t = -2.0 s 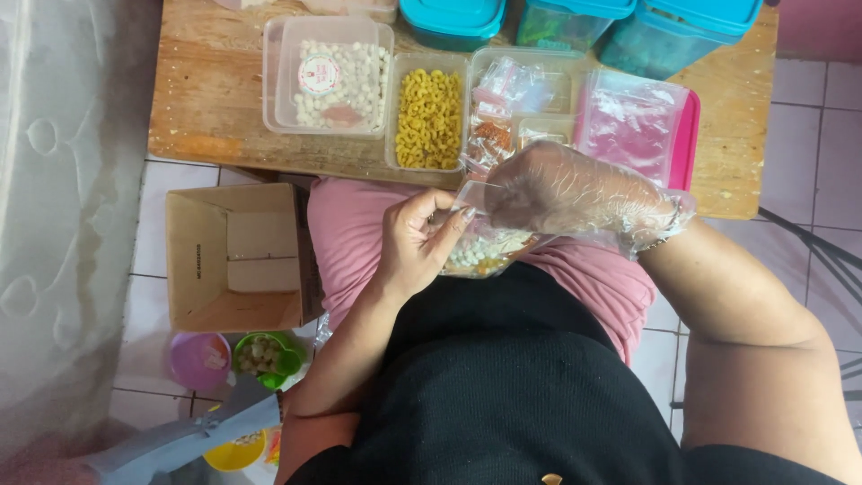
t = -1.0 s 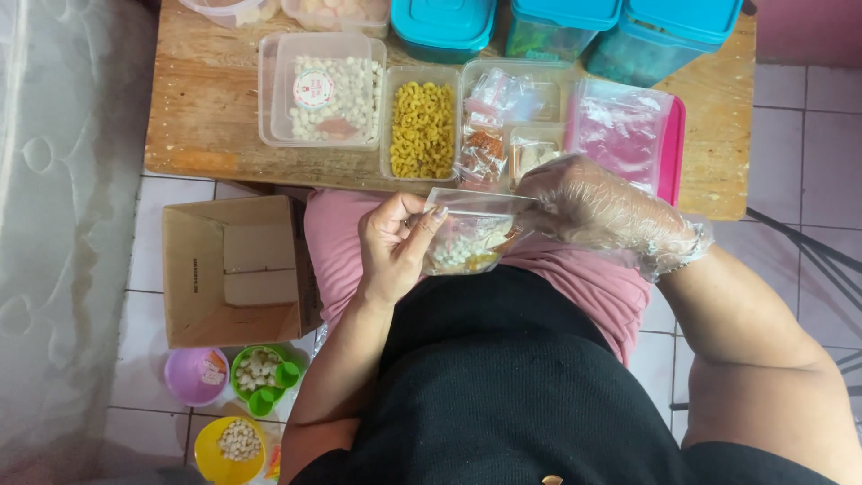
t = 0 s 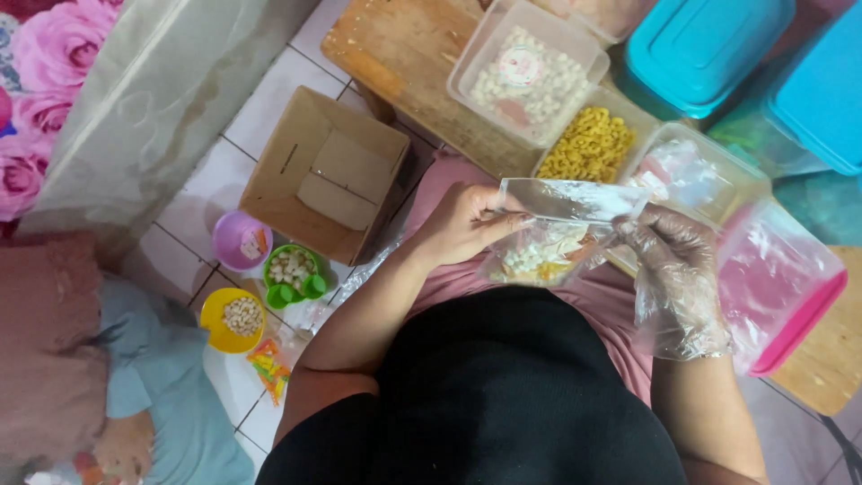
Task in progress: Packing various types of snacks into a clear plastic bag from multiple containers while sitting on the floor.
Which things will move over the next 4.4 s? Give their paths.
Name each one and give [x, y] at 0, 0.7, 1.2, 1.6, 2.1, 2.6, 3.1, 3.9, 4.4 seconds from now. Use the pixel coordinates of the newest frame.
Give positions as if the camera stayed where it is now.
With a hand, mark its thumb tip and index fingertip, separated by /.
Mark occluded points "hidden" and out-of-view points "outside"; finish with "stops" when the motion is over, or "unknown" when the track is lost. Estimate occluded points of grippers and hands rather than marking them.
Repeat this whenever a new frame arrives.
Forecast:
clear plastic bag of mixed snacks: [552, 240] [294, 195] [326, 225] [331, 233] [330, 242] [333, 234] [407, 227] stops
left hand: [519, 225]/[525, 217] [277, 220]/[272, 225] [341, 239]/[333, 249] [331, 266]/[325, 275] [319, 263]/[316, 275] [301, 259]/[281, 279] [394, 191]/[353, 166] [581, 223]/[586, 212] [596, 230]/[603, 216]
right hand: [627, 232]/[622, 229] [656, 235]/[650, 230] [642, 253]/[637, 241] [639, 256]/[637, 255] [679, 263]/[673, 255] [682, 264]/[694, 251] [602, 229]/[609, 211] [665, 161]/[680, 150] [739, 148]/[743, 146]

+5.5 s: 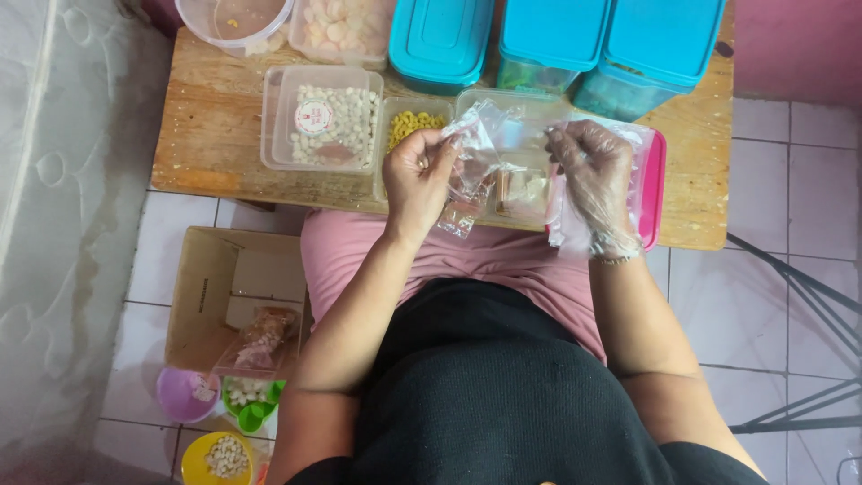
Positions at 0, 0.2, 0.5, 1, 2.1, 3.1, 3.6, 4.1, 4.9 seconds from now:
small clear bag for macaroni: [471, 137] [479, 157] [475, 192] [483, 202] [477, 234] [477, 241] [473, 249] [466, 250] [448, 270]
small empty clear plastic bag: [539, 137] [552, 116] [516, 133] hidden hidden hidden hidden hidden hidden
left hand: [458, 143]/[459, 141] [465, 157]/[469, 151] [460, 187]/[476, 176] [479, 208]/[473, 205] [481, 237]/[475, 244] [493, 264]/[485, 221] [476, 264]/[474, 241] [469, 280]/[462, 246] [456, 294]/[452, 278]
right hand: [550, 135]/[549, 145] [543, 124]/[543, 118] [514, 136]/[511, 126] [496, 203]/[494, 198] [484, 234]/[484, 244] [487, 239]/[481, 234] [476, 264]/[470, 255] [463, 271]/[461, 262] [458, 279]/[452, 271]

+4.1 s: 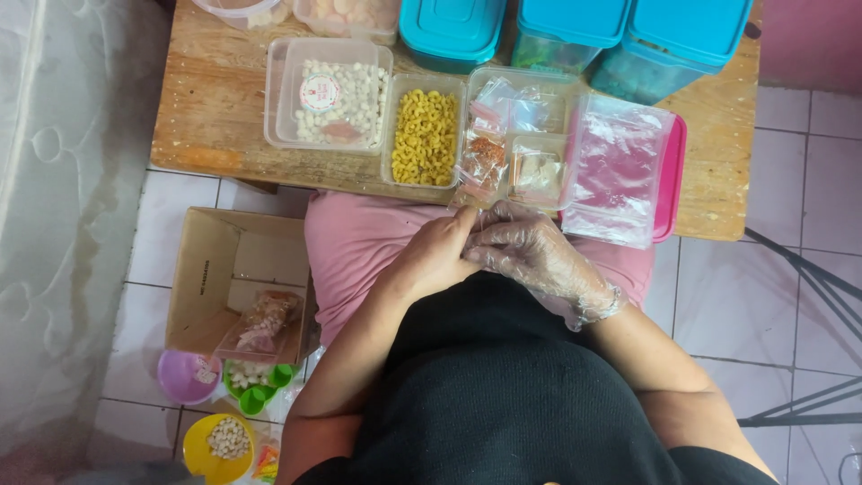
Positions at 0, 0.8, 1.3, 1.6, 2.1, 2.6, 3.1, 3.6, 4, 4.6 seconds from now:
small clear bag for macaroni: [474, 236] [456, 256] [444, 255] [441, 247] [430, 244] [427, 240] [426, 238] [422, 228] [398, 200] [417, 171]
left hand: [476, 266]/[470, 232] [463, 281]/[459, 265] [464, 288]/[468, 256] [459, 268]/[456, 244] [454, 263]/[444, 239] [451, 271]/[445, 222] [446, 270]/[438, 241] [433, 238]/[427, 235] [414, 198]/[401, 191] [431, 170]/[419, 168]
right hand: [472, 258]/[470, 248] [466, 265]/[460, 257] [452, 261]/[445, 253] [452, 256]/[432, 247] [450, 246]/[417, 228] [427, 248]/[429, 238] [431, 257]/[419, 250] [446, 201]/[434, 184] [439, 167]/[421, 128] [436, 142]/[424, 128]

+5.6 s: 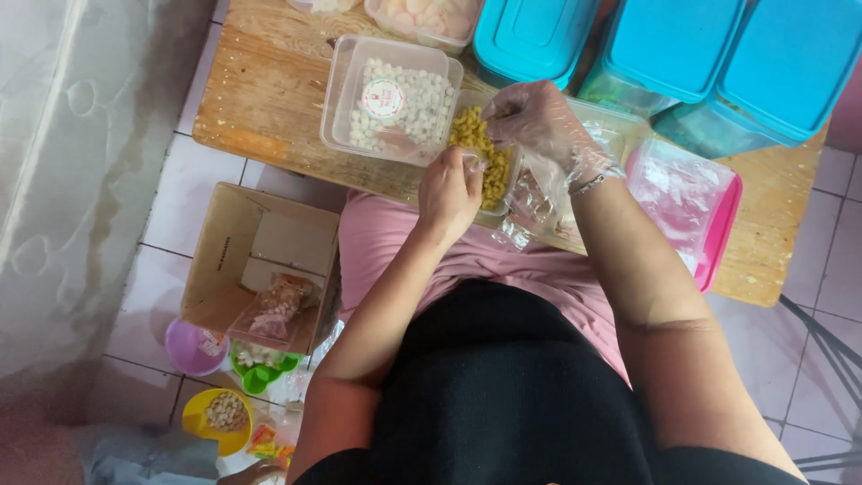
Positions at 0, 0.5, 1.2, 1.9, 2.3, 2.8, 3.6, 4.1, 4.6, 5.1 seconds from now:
left hand: [472, 171]/[466, 161] [485, 162]/[476, 153] [482, 157]/[474, 140] [474, 158]/[471, 132] [478, 153]/[468, 127] [479, 157]/[468, 144] [466, 154]/[461, 120] [468, 160]/[454, 124] [477, 161]/[468, 127] [474, 161]/[464, 119]
right hand: [489, 134]/[483, 121] [474, 147]/[466, 135] [482, 141]/[468, 137] [485, 126]/[489, 138] [490, 124]/[486, 115] [470, 147]/[462, 135] [478, 144]/[473, 132] [482, 134]/[483, 123] [478, 145]/[461, 135] [464, 145]/[462, 139]

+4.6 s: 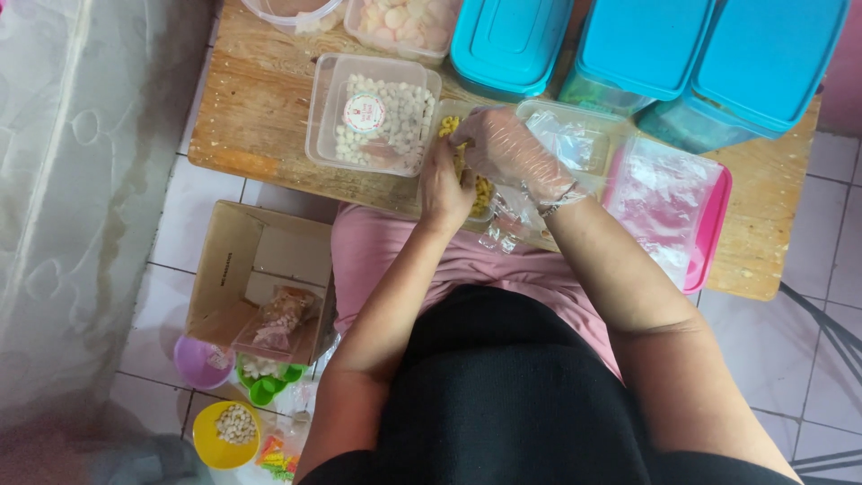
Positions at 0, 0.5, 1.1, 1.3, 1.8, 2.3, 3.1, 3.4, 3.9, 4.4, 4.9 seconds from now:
small clear bag for macaroni: [461, 162] [459, 165] [460, 159] [465, 162] [463, 171] [466, 185] [464, 173] [460, 183] [468, 200] [470, 198] [466, 193]
left hand: [470, 170]/[459, 138] [467, 170]/[454, 130] [480, 168]/[456, 137] [464, 175]/[461, 160] [454, 167]/[456, 163] [459, 169]/[458, 167] [453, 169]/[454, 163] [455, 172]/[457, 163] [461, 177]/[465, 167] [470, 187]/[472, 176] [461, 182]/[467, 167]
right hand: [468, 155]/[451, 145] [454, 155]/[452, 149] [473, 153]/[475, 150] [477, 160]/[476, 152] [472, 161]/[476, 155] [471, 175]/[476, 168] [471, 158]/[474, 150] [471, 170]/[468, 164] [472, 194]/[472, 192] [479, 186]/[477, 179] [478, 185]/[473, 173]

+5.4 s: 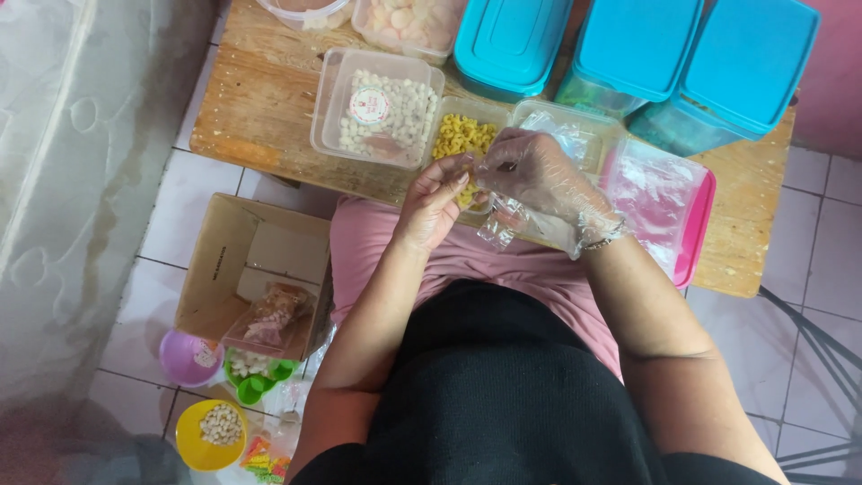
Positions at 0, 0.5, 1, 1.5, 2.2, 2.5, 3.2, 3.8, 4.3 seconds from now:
small clear bag for macaroni: [467, 187] [475, 184] [478, 195] [491, 220] [487, 239] [488, 178] [521, 62] stops
left hand: [462, 174]/[467, 158] [453, 168]/[461, 156] [481, 191]/[477, 183] [492, 205]/[488, 206] [489, 221]/[480, 233] [469, 203]/[472, 191] [441, 199]/[445, 203] [421, 197]/[396, 179] [496, 190]/[496, 122]
right hand: [480, 182]/[485, 173] [497, 173]/[494, 168] [499, 187]/[500, 181] [500, 215]/[504, 208] [505, 233]/[501, 235] [512, 171]/[507, 164] [503, 136]/[498, 132] [469, 191]/[473, 140] [496, 151]/[469, 109]

